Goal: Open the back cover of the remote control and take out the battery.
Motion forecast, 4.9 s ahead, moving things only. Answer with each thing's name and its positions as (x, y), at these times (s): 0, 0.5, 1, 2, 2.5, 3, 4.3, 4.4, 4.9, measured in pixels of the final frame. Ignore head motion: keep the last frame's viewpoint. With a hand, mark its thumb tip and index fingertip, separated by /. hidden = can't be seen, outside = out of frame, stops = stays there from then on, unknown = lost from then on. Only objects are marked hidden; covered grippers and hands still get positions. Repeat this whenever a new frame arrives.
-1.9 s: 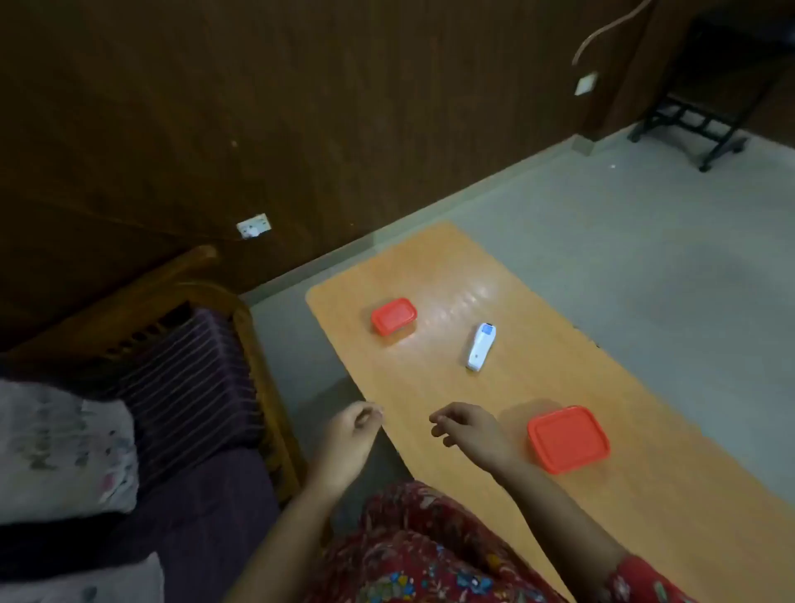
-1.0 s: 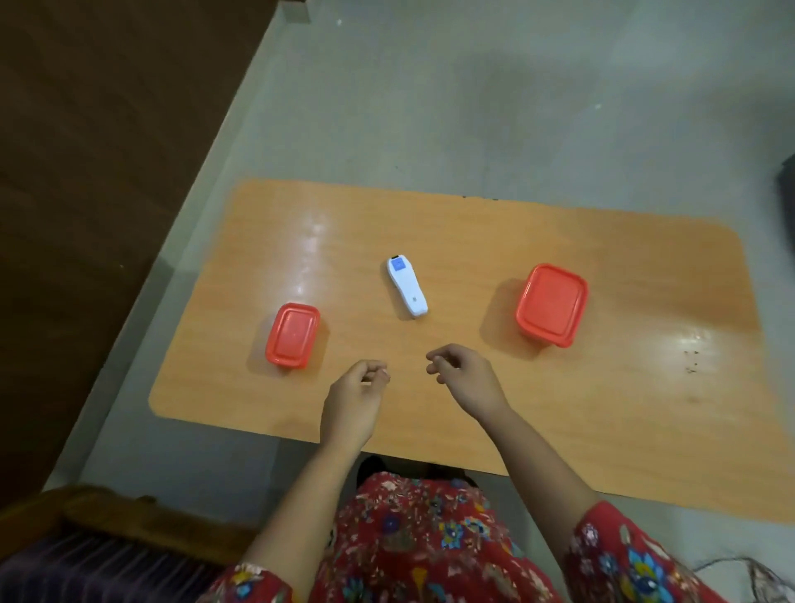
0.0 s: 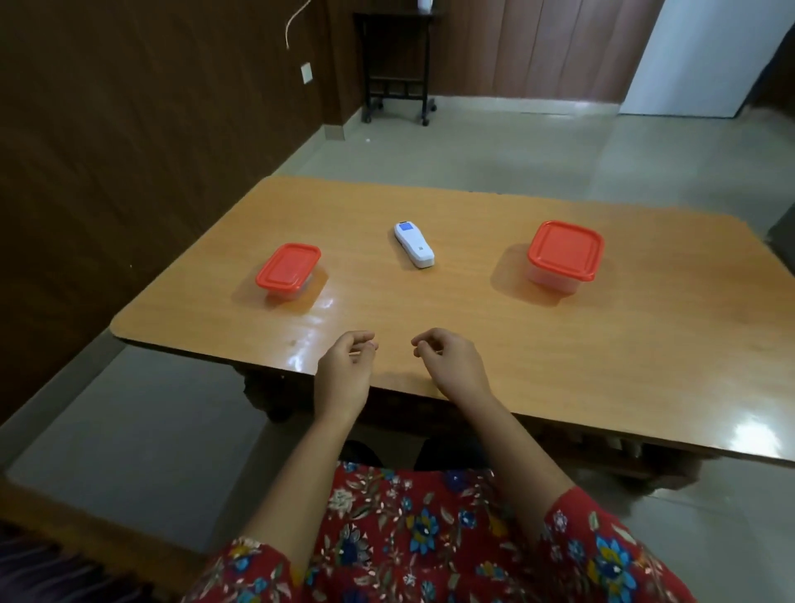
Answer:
white remote control: (414, 245) (414, 245) (414, 242) (406, 301) (395, 333) (395, 338) (405, 303) (403, 304) (390, 285)
white battery cover: (421, 254) (421, 254) (424, 263) (431, 288) (380, 305) (379, 308) (405, 269) (411, 274) (409, 295)
left hand: (370, 339)/(376, 332) (383, 290)/(389, 280) (374, 276)/(378, 265) (374, 299)/(368, 287) (357, 268)/(392, 290) (352, 269)/(383, 293) (403, 295)/(414, 291) (401, 296)/(411, 291) (381, 276)/(392, 278)
right hand: (421, 340)/(409, 343) (430, 296)/(419, 296) (401, 251)/(433, 234) (409, 287)/(398, 287) (376, 306)/(369, 319) (379, 314)/(372, 337) (416, 282)/(413, 295) (421, 275)/(419, 281) (409, 295)/(412, 287)

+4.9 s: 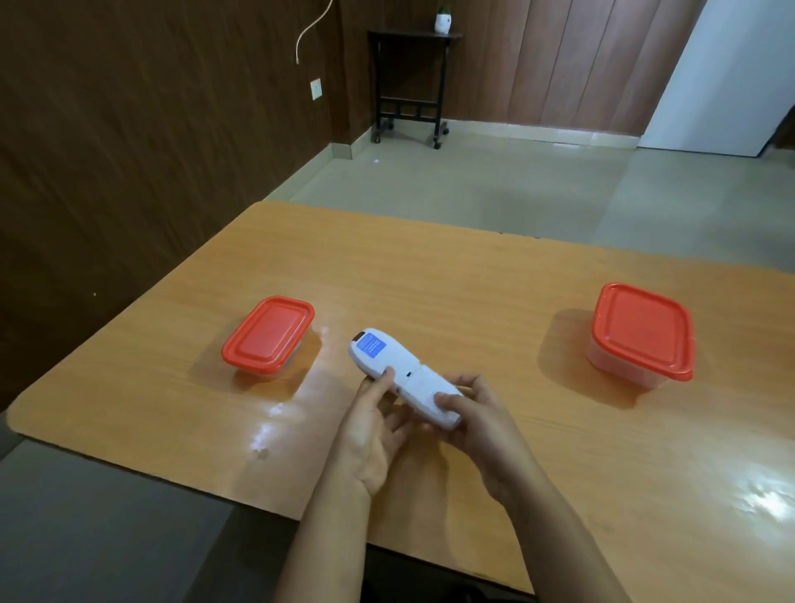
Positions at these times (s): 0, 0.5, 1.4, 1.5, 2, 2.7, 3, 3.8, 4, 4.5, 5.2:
white remote control: (405, 374) (392, 379) (371, 381) (371, 381) (378, 378) (390, 368) (393, 372) (376, 377) (374, 375) (382, 380) (398, 377)
white battery cover: (434, 397) (420, 408) (487, 358) (483, 355) (470, 366) stops
blue battery: hidden hidden (388, 401) (388, 404) (392, 409) (398, 412) (402, 417) (393, 405) (390, 398) (510, 392) (508, 384)
blue battery: hidden hidden (397, 394) (397, 399) (401, 405) (409, 411) (410, 416) (402, 402) (401, 397) (403, 407) (405, 411)
left hand: (394, 367)/(408, 362) (387, 376)/(384, 360) (361, 370)/(366, 357) (361, 369)/(366, 355) (374, 364)/(376, 347) (383, 361)/(395, 344) (389, 365)/(399, 347) (369, 364)/(374, 349) (370, 364)/(376, 350) (376, 366)/(383, 352) (393, 370)/(393, 352)
right hand: (433, 397)/(438, 385) (405, 420)/(420, 388) (476, 363)/(497, 346) (472, 360)/(492, 346) (452, 364)/(455, 344) (391, 400)/(384, 388) (394, 400)/(381, 392) (413, 365)/(415, 356) (379, 395)/(394, 386) (505, 372)/(507, 375) (512, 371)/(517, 373)

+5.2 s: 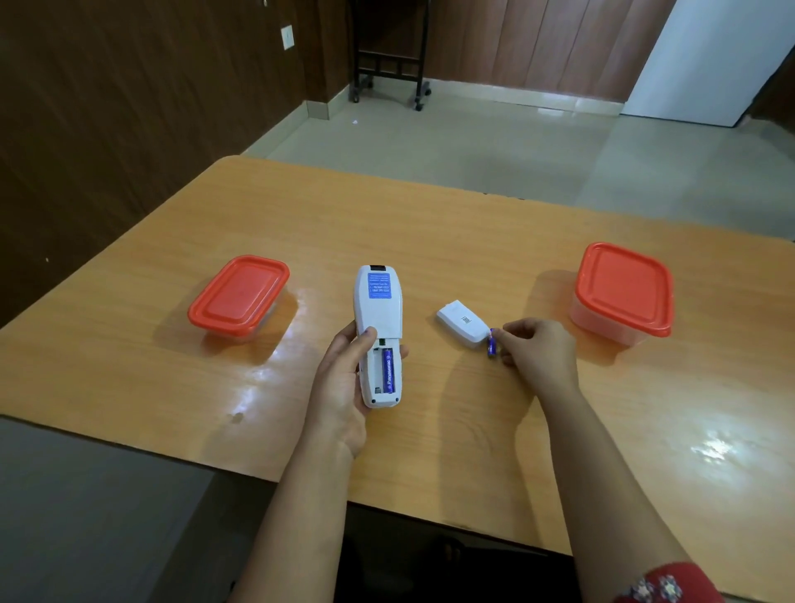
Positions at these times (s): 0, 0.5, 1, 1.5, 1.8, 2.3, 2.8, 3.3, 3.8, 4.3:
white remote control: (380, 336) (384, 333) (378, 333) (382, 333) (377, 343) (378, 352) (374, 346) (359, 334) (359, 334) (377, 339)
blue battery: (388, 370) (385, 366) (376, 368) (377, 369) (372, 375) (372, 382) (373, 375) (369, 360) (413, 330) (508, 335)
left hand: (375, 329)/(374, 311) (371, 330)/(384, 306) (366, 334)/(380, 306) (366, 336)/(375, 311) (364, 342)/(374, 321) (366, 351)/(381, 333) (361, 343)/(379, 327) (349, 342)/(357, 322) (351, 338)/(354, 317) (370, 338)/(371, 320)
right hand: (496, 330)/(501, 333) (392, 383)/(398, 314) (377, 386)/(385, 320) (373, 383)/(386, 325) (368, 390)/(388, 351) (364, 398)/(394, 377) (365, 388)/(394, 379) (344, 383)/(356, 336) (420, 347)/(416, 336) (506, 341)/(509, 337)

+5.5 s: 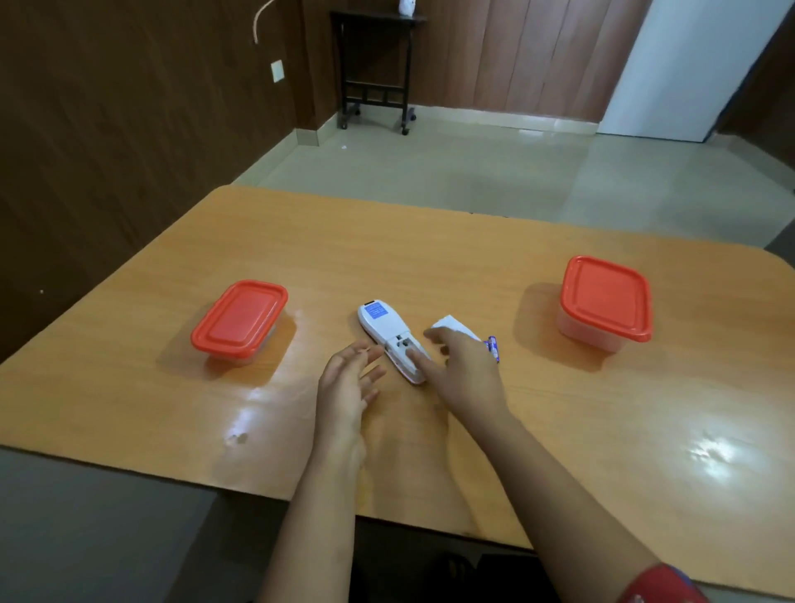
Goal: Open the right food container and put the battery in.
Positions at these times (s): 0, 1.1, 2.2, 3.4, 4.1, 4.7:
blue battery: (486, 346) (486, 346) (486, 346) (486, 346) (489, 342) (542, 306)
blue battery: (494, 348) (494, 348) (494, 348) (494, 348) (503, 356) (550, 308)
large clear food container: (600, 317) (577, 391) (559, 391) (575, 402) stops
large red lid: (606, 297) (586, 368) (681, 335) (687, 381) stops
left hand: (363, 353)/(372, 341) (490, 378)/(500, 357) (549, 448)/(510, 357) (485, 387)/(476, 346) (454, 364)/(458, 344) (483, 375)/(483, 358)
right hand: (412, 349)/(423, 335) (538, 415)/(534, 394) (720, 339)/(712, 328) (636, 353)/(642, 333) (491, 358)/(494, 332) (537, 317)/(534, 309)

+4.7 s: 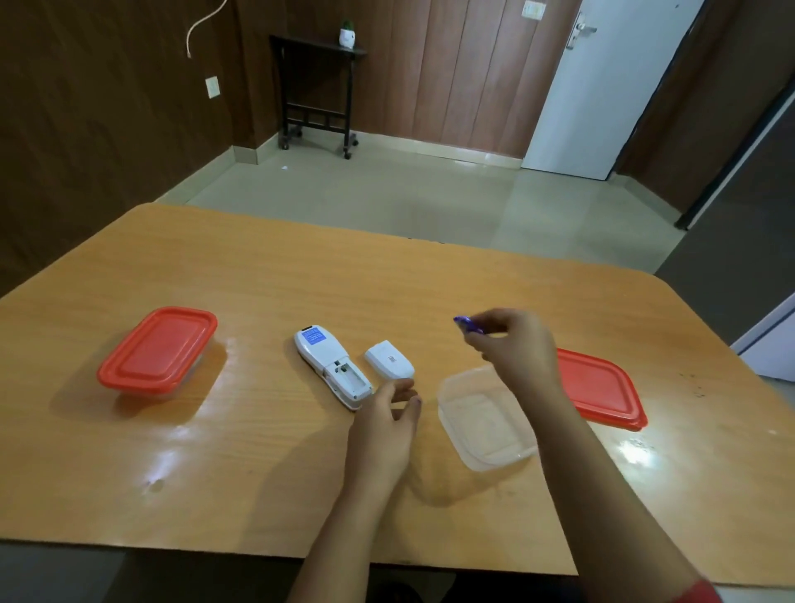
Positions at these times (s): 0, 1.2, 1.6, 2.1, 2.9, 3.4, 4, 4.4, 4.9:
blue battery: (467, 326) (433, 440) (433, 440) (433, 440) hidden hidden hidden hidden hidden
blue battery: (475, 327) (450, 437) (450, 437) (450, 437) hidden hidden hidden hidden hidden
large clear food container: (494, 415) (476, 416) (474, 415) (467, 426) (462, 434) (454, 438) stops
large red lid: (594, 388) (587, 385) (605, 377) (489, 355) (467, 415) (458, 420) stops
left hand: (417, 395)/(416, 378) (426, 413)/(436, 398) (420, 404)/(428, 388) (405, 391)/(418, 393) (415, 384)/(405, 388) (401, 382)/(399, 387) (394, 380)/(395, 391) stops
right hand: (465, 336)/(462, 328) (528, 386)/(582, 368) (570, 356)/(574, 355) (558, 347)/(546, 338) (526, 381)/(514, 380) (512, 397)/(504, 375) (506, 391)/(496, 372) (509, 393)/(500, 373) (506, 382)/(499, 385)

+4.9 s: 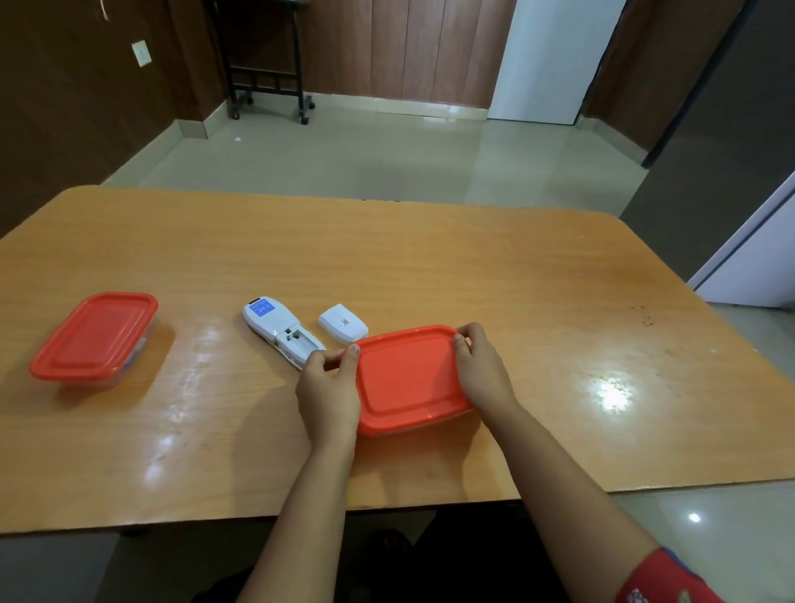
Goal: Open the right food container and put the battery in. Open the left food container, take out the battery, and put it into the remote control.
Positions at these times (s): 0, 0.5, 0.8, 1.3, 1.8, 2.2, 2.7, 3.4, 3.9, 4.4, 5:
large clear food container: (407, 395) (408, 395) (411, 398) (532, 323) (600, 243) (589, 225) (594, 220) (605, 221) (605, 221) hidden hidden
large red lid: (407, 378) (409, 378) (412, 379) (537, 301) (605, 231) (593, 212) (598, 207) (609, 207) (609, 207) hidden hidden
small red-lidded food container: (96, 338) (96, 338) (96, 338) (96, 338) (96, 338) (96, 338) (96, 338) (96, 338) (96, 338) (97, 337) (172, 373)
left hand: (348, 342)/(348, 354) (345, 343)/(348, 359) (344, 345)/(347, 360) (467, 296)/(454, 298) (568, 243)/(566, 241) (569, 222)/(568, 222) (572, 221)/(549, 223) (462, 308)/(479, 310) (230, 403)/(256, 386) (111, 369)/(9, 340) (182, 410)/(110, 362)
right hand: (457, 331)/(452, 335) (456, 330)/(450, 336) (457, 332)/(445, 347) (576, 299)/(566, 300) (632, 243)/(636, 240) (623, 224)/(620, 224) (626, 222)/(633, 229) (570, 319)/(546, 312) (348, 371)/(321, 368) (216, 424)/(217, 372) (231, 400)/(217, 367)

